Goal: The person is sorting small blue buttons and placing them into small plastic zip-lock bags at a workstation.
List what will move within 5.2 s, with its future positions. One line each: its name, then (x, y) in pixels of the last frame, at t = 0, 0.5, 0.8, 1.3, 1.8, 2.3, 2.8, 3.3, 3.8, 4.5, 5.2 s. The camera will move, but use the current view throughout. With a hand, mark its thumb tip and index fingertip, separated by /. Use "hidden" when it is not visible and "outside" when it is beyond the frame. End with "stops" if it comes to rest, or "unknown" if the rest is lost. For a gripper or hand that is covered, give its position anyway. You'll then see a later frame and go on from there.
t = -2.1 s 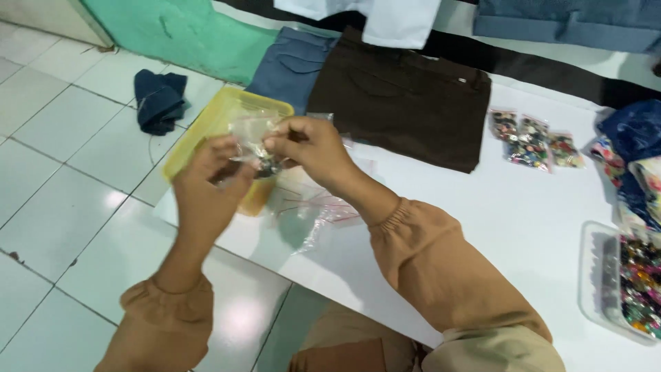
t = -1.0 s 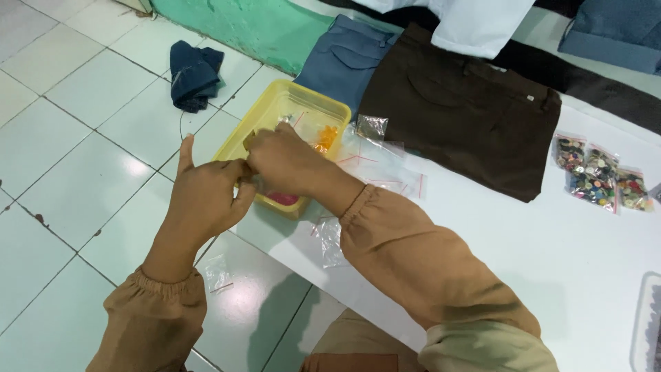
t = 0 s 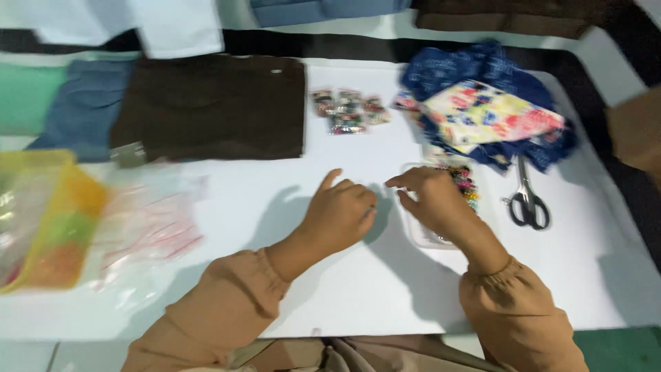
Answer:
small dark round button: hidden hidden hidden hidden hidden (402, 180) (323, 189) stops
left hand: (370, 211)/(370, 207) (436, 180)/(439, 178) (435, 178)/(435, 178) (440, 183)/(439, 180) (450, 177)/(444, 178) (398, 181)/(394, 185) (319, 190)/(314, 195) (314, 195)/(306, 199) (376, 189)/(372, 183) (429, 171)/(431, 173) (429, 173)/(435, 174)
right hand: (400, 193)/(388, 184) (466, 192)/(455, 181) (453, 187)/(450, 176) (453, 184)/(451, 178) (451, 206)/(451, 197) (448, 190)/(445, 183) (337, 198)/(333, 193) (337, 194)/(331, 188) (422, 171)/(417, 164) (441, 190)/(438, 184) (441, 194)/(438, 188)

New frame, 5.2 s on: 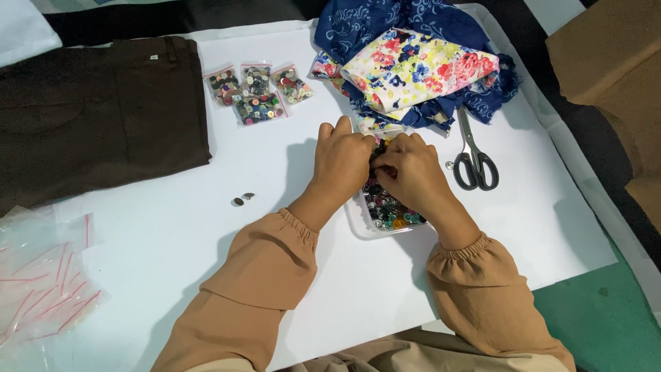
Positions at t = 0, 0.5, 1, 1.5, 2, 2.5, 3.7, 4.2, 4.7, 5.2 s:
left hand: (363, 153)/(369, 152) (369, 162)/(368, 160) (362, 168)/(361, 168) (363, 166)/(365, 168) (372, 168)/(370, 167) (378, 167)/(377, 164) (239, 213)/(237, 205) (239, 207)/(236, 192) (359, 189)/(363, 180) (370, 159)/(376, 156)
right hand: (380, 173)/(376, 167) (379, 175)/(379, 166) (386, 171)/(382, 164) (387, 168)/(384, 162) (390, 160)/(388, 155) (395, 153)/(395, 146) (266, 203)/(261, 192) (263, 206)/(255, 193) (399, 158)/(390, 147) (390, 179)/(386, 165)

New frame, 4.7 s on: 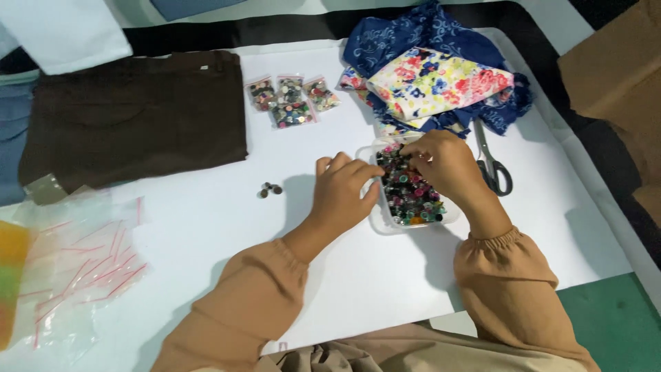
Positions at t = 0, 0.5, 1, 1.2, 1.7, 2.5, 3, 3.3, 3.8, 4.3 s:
small dark round button: hidden hidden hidden hidden (389, 167) (264, 207) stops
left hand: (376, 184)/(380, 175) (387, 160)/(392, 157) (390, 166)/(393, 164) (390, 168)/(395, 164) (386, 169)/(388, 166) (261, 206)/(260, 206) (268, 209)/(272, 203) (326, 203)/(333, 197) (383, 154)/(386, 159) (386, 156)/(393, 159)
right hand: (414, 158)/(405, 147) (405, 179)/(401, 166) (407, 177)/(405, 170) (417, 170)/(411, 160) (410, 160)/(407, 149) (284, 205)/(278, 200) (294, 196)/(289, 189) (396, 155)/(389, 149) (425, 168)/(421, 161) (413, 172)/(408, 164)

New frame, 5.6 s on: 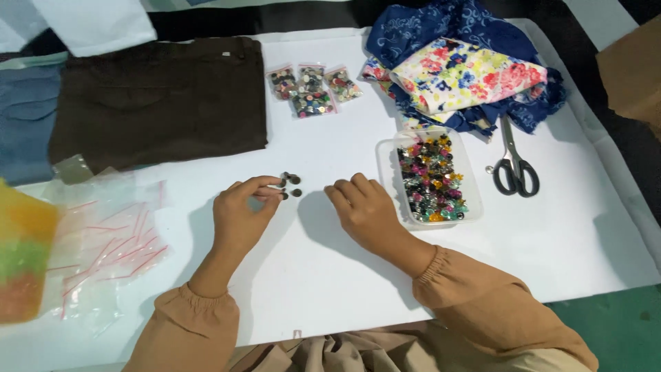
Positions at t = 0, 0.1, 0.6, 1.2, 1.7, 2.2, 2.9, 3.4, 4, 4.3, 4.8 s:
small clear zip bag with red seal: hidden hidden hidden hidden hidden hidden hidden (125, 236) (180, 163) (234, 134) (224, 144)
left hand: (275, 198)/(280, 186) (273, 199)/(275, 187) (278, 206)/(279, 191) (271, 199)/(270, 184) (107, 237)/(95, 226) (90, 253)/(66, 223) (90, 248)/(92, 229) (106, 244)/(86, 225) (182, 184)/(182, 180) (254, 161)/(252, 157) (222, 147)/(219, 139)
right hand: (335, 190)/(331, 191) (326, 192)/(319, 193) (303, 200)/(296, 195) (307, 189)/(299, 185) (187, 237)/(175, 239) (118, 242)/(103, 229) (134, 226)/(129, 219) (128, 220)/(115, 225) (183, 149)/(179, 118) (249, 125)/(253, 96) (262, 158)/(255, 118)

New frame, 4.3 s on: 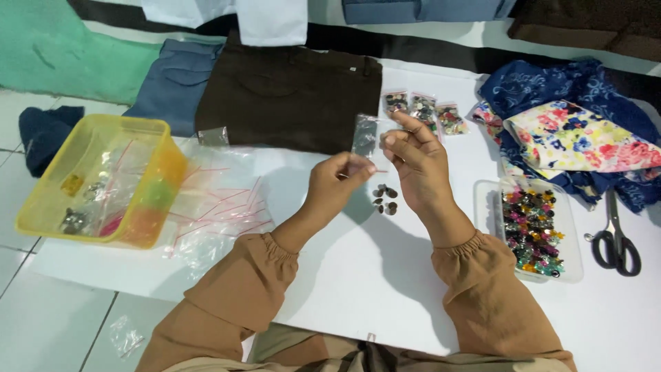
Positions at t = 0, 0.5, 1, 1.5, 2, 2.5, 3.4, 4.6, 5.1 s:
small clear zip bag with red seal: (366, 143) (348, 149) (358, 173) (369, 186) (359, 181) (357, 180) (361, 183) (363, 188) (365, 187)
small dark round button: (391, 208) (391, 208) (391, 208) (391, 208) (391, 208) (391, 200) (390, 182) hidden hidden
left hand: (374, 171)/(370, 166) (348, 151)/(344, 143) (357, 172)/(353, 171) (379, 201)/(384, 165) (376, 189)/(369, 162) (374, 187)/(366, 161) (378, 191)/(373, 165) (380, 196)/(375, 167) (385, 198)/(379, 168)
right hand: (387, 139)/(394, 115) (380, 170)/(387, 134) (373, 171)/(370, 166) (386, 184)/(378, 177) (392, 194)/(390, 180) (394, 216)/(389, 215) (389, 188)/(388, 174) (394, 205)/(391, 199) (384, 186)/(382, 174)

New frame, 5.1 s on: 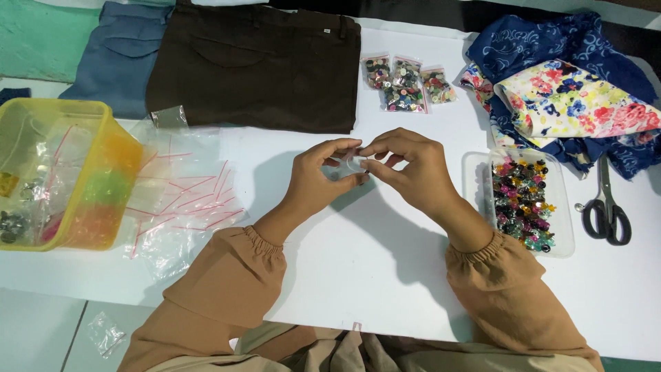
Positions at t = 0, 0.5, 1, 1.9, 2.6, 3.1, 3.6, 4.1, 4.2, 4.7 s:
small clear zip bag with red seal: (346, 165) (345, 166) (344, 164) (338, 159) (333, 156) (343, 162) (343, 164) (349, 175) (345, 177) (210, 220)
left hand: (369, 177)/(360, 143) (363, 175)/(355, 144) (362, 172)/(353, 142) (356, 169)/(346, 138) (352, 163)/(340, 133) (364, 172)/(353, 139) (356, 173)/(349, 139) (353, 158)/(351, 154) (348, 156)/(345, 148) (220, 231)/(214, 212)
right hand: (367, 164)/(364, 151) (375, 173)/(367, 158) (382, 166)/(377, 158) (363, 187)/(359, 181) (368, 174)/(362, 169) (366, 157)/(359, 150) (348, 171)/(353, 160) (357, 167)/(354, 140) (356, 168)/(353, 149) (222, 203)/(216, 193)

